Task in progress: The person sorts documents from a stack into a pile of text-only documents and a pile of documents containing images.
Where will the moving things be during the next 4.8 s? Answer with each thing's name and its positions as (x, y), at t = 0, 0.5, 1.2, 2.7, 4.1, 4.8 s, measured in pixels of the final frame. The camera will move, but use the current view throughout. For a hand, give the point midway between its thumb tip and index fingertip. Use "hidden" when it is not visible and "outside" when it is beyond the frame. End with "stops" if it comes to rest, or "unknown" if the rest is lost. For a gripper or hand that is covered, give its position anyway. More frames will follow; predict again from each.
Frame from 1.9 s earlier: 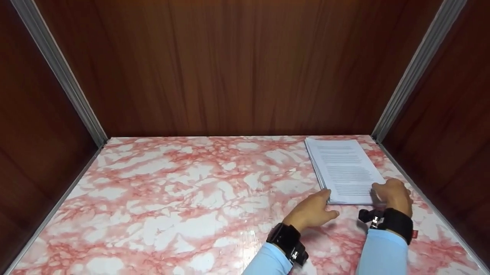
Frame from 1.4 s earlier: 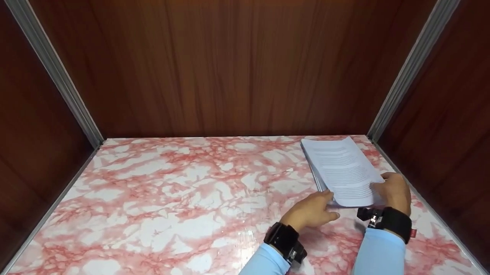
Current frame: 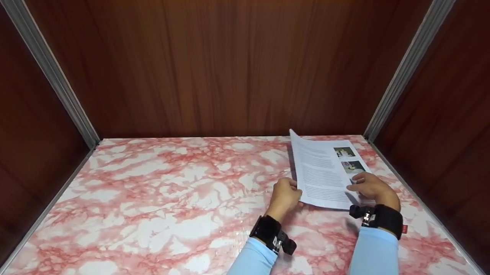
text-only sheet: (322, 173) (322, 173) (315, 157) (229, 167) (211, 172) (211, 173)
left hand: (302, 185) (304, 185) (290, 172) (203, 182) (181, 191) (179, 188)
right hand: (353, 181) (354, 181) (346, 165) (260, 172) (244, 183) (246, 183)

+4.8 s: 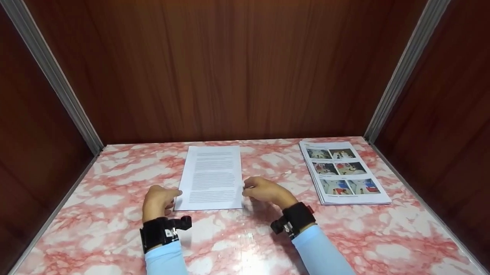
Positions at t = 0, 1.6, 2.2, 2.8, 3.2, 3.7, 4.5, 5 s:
sheet with six photos: (337, 170) (337, 170) (332, 164) (330, 161) (333, 162) (336, 163) (334, 164) (338, 162)
left hand: (180, 192) (321, 191) (328, 196) (328, 192) (328, 186) (327, 183) (324, 176) (321, 175)
right hand: (247, 186) (373, 173) (372, 184) (377, 175) (378, 177) (379, 178) (375, 184) (372, 178)

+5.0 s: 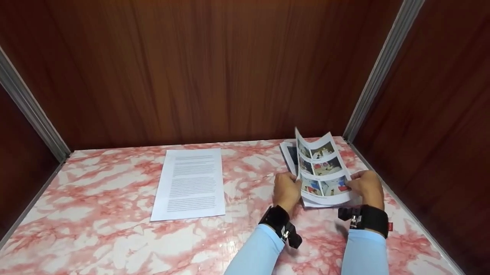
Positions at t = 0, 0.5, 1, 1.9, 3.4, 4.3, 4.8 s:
sheet with six photos: (319, 169) (296, 160) (259, 169) (259, 181) stops
sheet with two dark images: (292, 157) (292, 157) (292, 157) (292, 157) (292, 157) (318, 171) (317, 171)
left hand: (303, 178) (274, 165) (236, 176) (234, 195) (232, 192) (301, 182) (303, 187)
right hand: (352, 179) (326, 169) (295, 171) (294, 180) (299, 181) (349, 180) (348, 180)

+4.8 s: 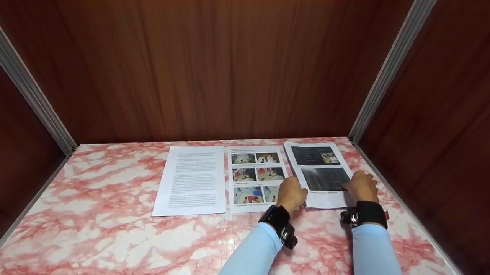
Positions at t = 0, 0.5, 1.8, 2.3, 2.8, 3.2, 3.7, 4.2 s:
sheet with two dark images: (320, 171) (323, 171) (315, 157) (276, 153) (260, 160) (260, 166) (261, 172) (260, 175)
left hand: (305, 188) (309, 180) (293, 162) (249, 161) (233, 172) (232, 178) (234, 183) (233, 186)
right hand: (352, 181) (353, 181) (347, 167) (314, 160) (296, 163) (295, 168) (295, 172) (294, 173)

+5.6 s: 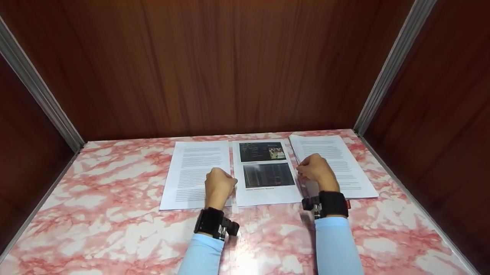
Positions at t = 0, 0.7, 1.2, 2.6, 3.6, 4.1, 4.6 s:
bunch of text-only pages: (332, 163) (332, 163) (332, 163) (330, 163) (331, 165) (331, 164) (322, 165)
left hand: (237, 178) (241, 170) (283, 154) (321, 185) (318, 180) (322, 179) (309, 177)
right hand: (302, 166) (307, 161) (349, 143) (360, 171) stops

